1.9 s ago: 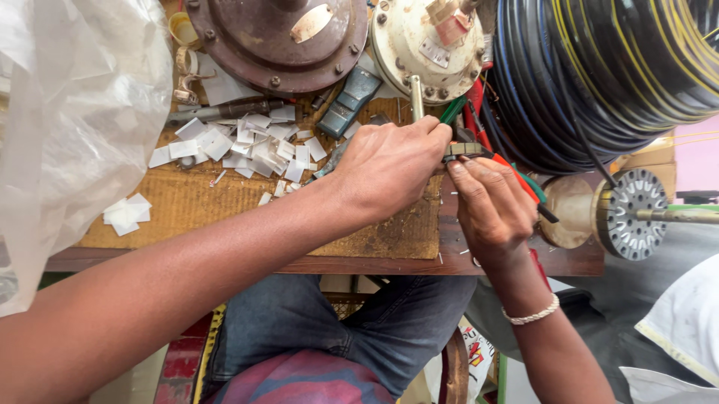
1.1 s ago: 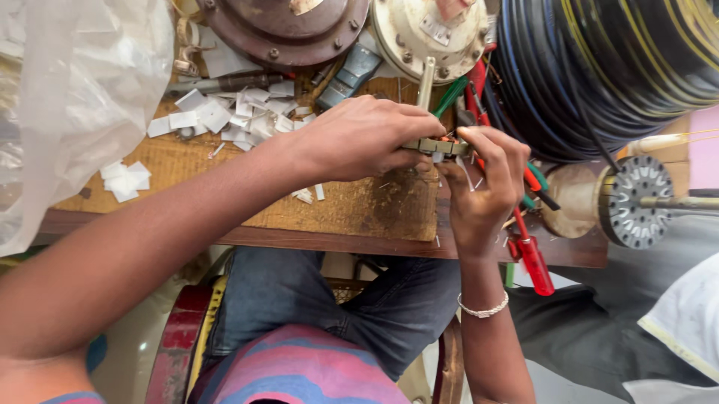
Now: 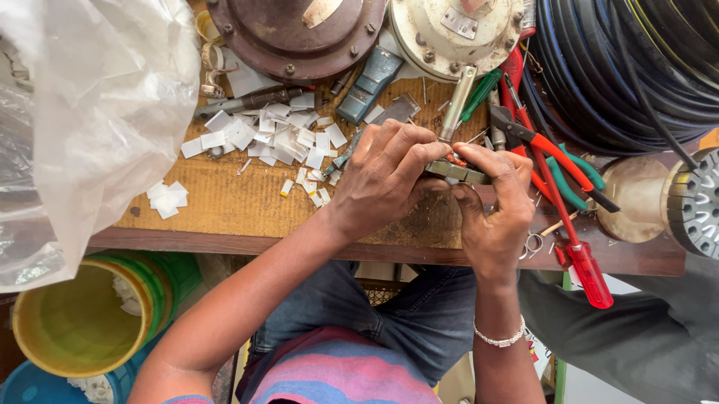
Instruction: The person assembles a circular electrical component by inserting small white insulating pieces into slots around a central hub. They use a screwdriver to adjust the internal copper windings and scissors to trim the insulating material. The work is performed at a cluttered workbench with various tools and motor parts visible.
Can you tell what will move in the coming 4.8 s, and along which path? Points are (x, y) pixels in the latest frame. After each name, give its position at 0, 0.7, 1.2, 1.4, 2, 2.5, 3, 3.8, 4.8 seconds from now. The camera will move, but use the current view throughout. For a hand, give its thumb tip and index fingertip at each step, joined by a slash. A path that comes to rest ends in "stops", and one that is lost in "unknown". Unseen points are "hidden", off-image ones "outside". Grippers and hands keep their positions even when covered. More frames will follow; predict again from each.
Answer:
left hand: (443, 184)/(444, 146) (446, 191)/(441, 153) (438, 189)/(441, 160) (426, 182)/(439, 161) (429, 187)/(436, 160) (432, 188)/(446, 165) (447, 194)/(452, 148) (443, 190)/(445, 153) (429, 198)/(439, 172)
right hand: (440, 186)/(464, 148) (441, 184)/(462, 155) (446, 185)/(461, 161) (445, 188)/(460, 162) (447, 185)/(456, 162) (448, 189)/(462, 158) (443, 181)/(465, 152) (442, 181)/(463, 161) (447, 191)/(460, 175)

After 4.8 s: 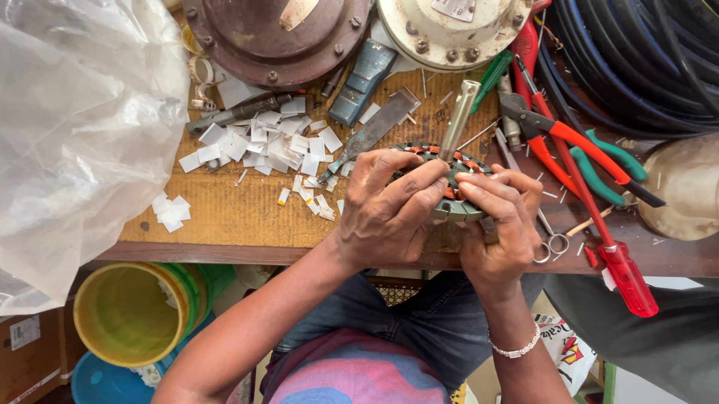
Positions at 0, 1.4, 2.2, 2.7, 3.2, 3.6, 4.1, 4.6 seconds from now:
copper-wound stator with metal shaft: (445, 180) (470, 167) (474, 152) (447, 120) (428, 133) (437, 127) stops
small white insulating piece: hidden hidden (474, 195) (529, 208) (488, 199) (451, 166) (446, 169) (434, 168)
left hand: (434, 213)/(441, 187) (470, 200)/(506, 173) (477, 169)/(440, 84) (422, 136)/(425, 97) (410, 143)/(412, 105) (417, 145)/(428, 107) (422, 143)/(459, 102) (422, 136)/(444, 107)
right hand: (453, 206)/(466, 187) (500, 202)/(492, 190) (481, 199)/(473, 191) (534, 221)/(543, 205) (495, 198)/(502, 190) (448, 166)/(458, 166) (448, 165)/(463, 160) (436, 162)/(450, 164)

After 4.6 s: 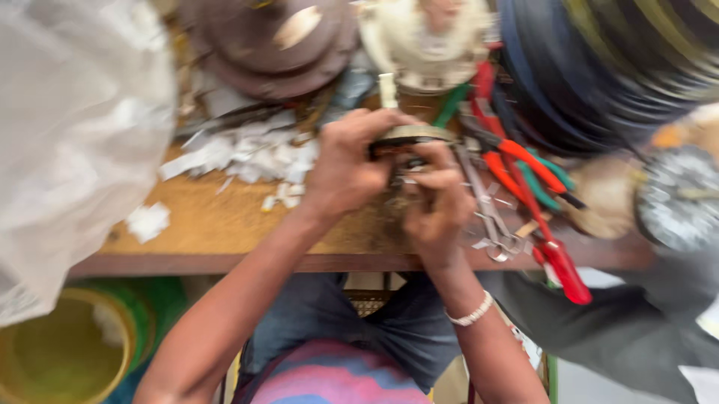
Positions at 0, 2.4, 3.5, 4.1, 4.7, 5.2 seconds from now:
copper-wound stator with metal shaft: (409, 141) hidden (398, 189) (416, 198) (427, 199) (423, 199)
small white insulating piece: (409, 181) hidden (404, 232) (468, 218) hidden hidden
green-handled screwdriver: (448, 108) (448, 108) (448, 108) (448, 108) (479, 106) (693, 170)
left hand: (398, 152)/(416, 126) (401, 272)/(402, 256) (402, 206)/(421, 179) (416, 210)/(424, 177) (423, 219)/(446, 149) (436, 209)/(451, 156)
right hand: (411, 175)/(423, 177) (350, 344)/(356, 320) (400, 225)/(415, 225) (470, 213)/(470, 208) (461, 132)/(507, 91) (702, 189)/(701, 168)

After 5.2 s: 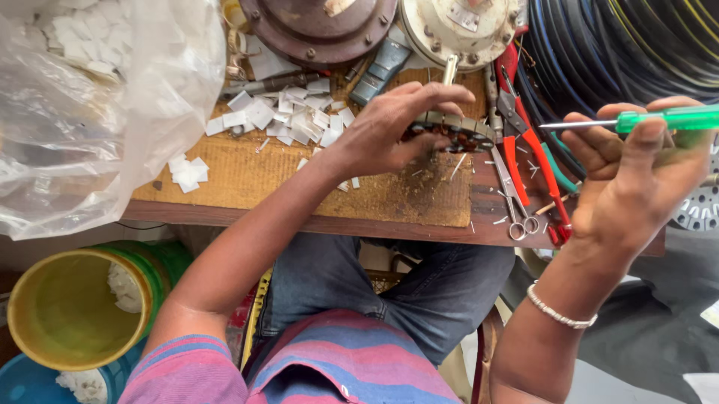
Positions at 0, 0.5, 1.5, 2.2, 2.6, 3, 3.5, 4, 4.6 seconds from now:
small white insulating piece: hidden hidden hidden hidden (509, 151) (480, 146) (465, 142) (462, 141) (467, 133)
green-handled screwdriver: (652, 119) (525, 138) (522, 50) stops
left hand: (453, 146)/(474, 91) (454, 150)/(469, 112) (443, 137)/(448, 107) (447, 140)/(457, 107) (447, 146)/(458, 110) (445, 146)/(455, 111) (445, 150)/(455, 112) (441, 143)/(459, 114) (455, 145)/(470, 110)
right hand: (652, 120)/(655, 113) (498, 131)/(524, 117) (588, 69)/(593, 47) (489, 147)/(500, 136) (514, 151)/(522, 142) (476, 145)/(490, 143) (473, 147)/(476, 141) (471, 142)/(475, 141) (475, 141)/(482, 136)

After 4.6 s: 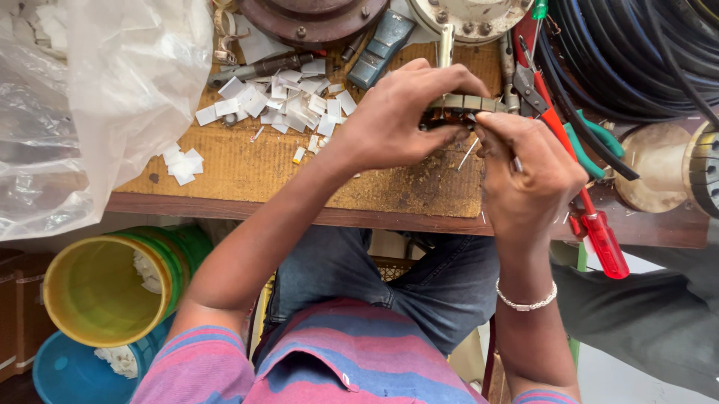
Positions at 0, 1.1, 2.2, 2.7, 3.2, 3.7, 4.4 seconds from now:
copper-wound stator with metal shaft: (454, 109) (460, 106) (456, 123) (440, 137) (435, 142) stops
small white insulating piece: (472, 117) (475, 114) (464, 134) (441, 154) hidden hidden hidden
left hand: (459, 130)/(475, 89) (462, 126)/(465, 97) (446, 145)/(467, 114) (441, 172)/(447, 114) (437, 167)/(435, 126) (434, 169)/(435, 128) (426, 168)/(435, 133)
right hand: (482, 125)/(489, 120) (477, 123)/(480, 113) (463, 139)/(483, 138) (438, 158)/(461, 118) (435, 160)/(454, 131) (435, 162)/(454, 137) (435, 161)/(452, 138)

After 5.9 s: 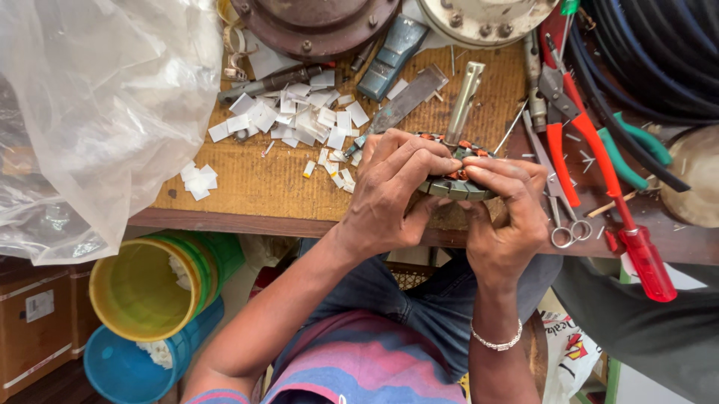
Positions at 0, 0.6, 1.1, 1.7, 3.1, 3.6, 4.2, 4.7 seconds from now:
copper-wound stator with metal shaft: (449, 167) (477, 129) (471, 93) (468, 160) (460, 152) (473, 147) (482, 91) (477, 124)
left hand: (444, 197)/(453, 165) (477, 146)/(493, 99) (463, 117)/(471, 72) (470, 183)/(475, 133) (446, 182)/(460, 150) (476, 158)/(471, 127) (466, 103)/(467, 75) (448, 106)/(465, 79)
right hand: (452, 188)/(471, 169) (473, 158)/(506, 139) (504, 159)/(490, 110) (470, 171)/(503, 135) (476, 180)/(484, 157) (484, 151)/(499, 124) (518, 134)/(512, 97) outside

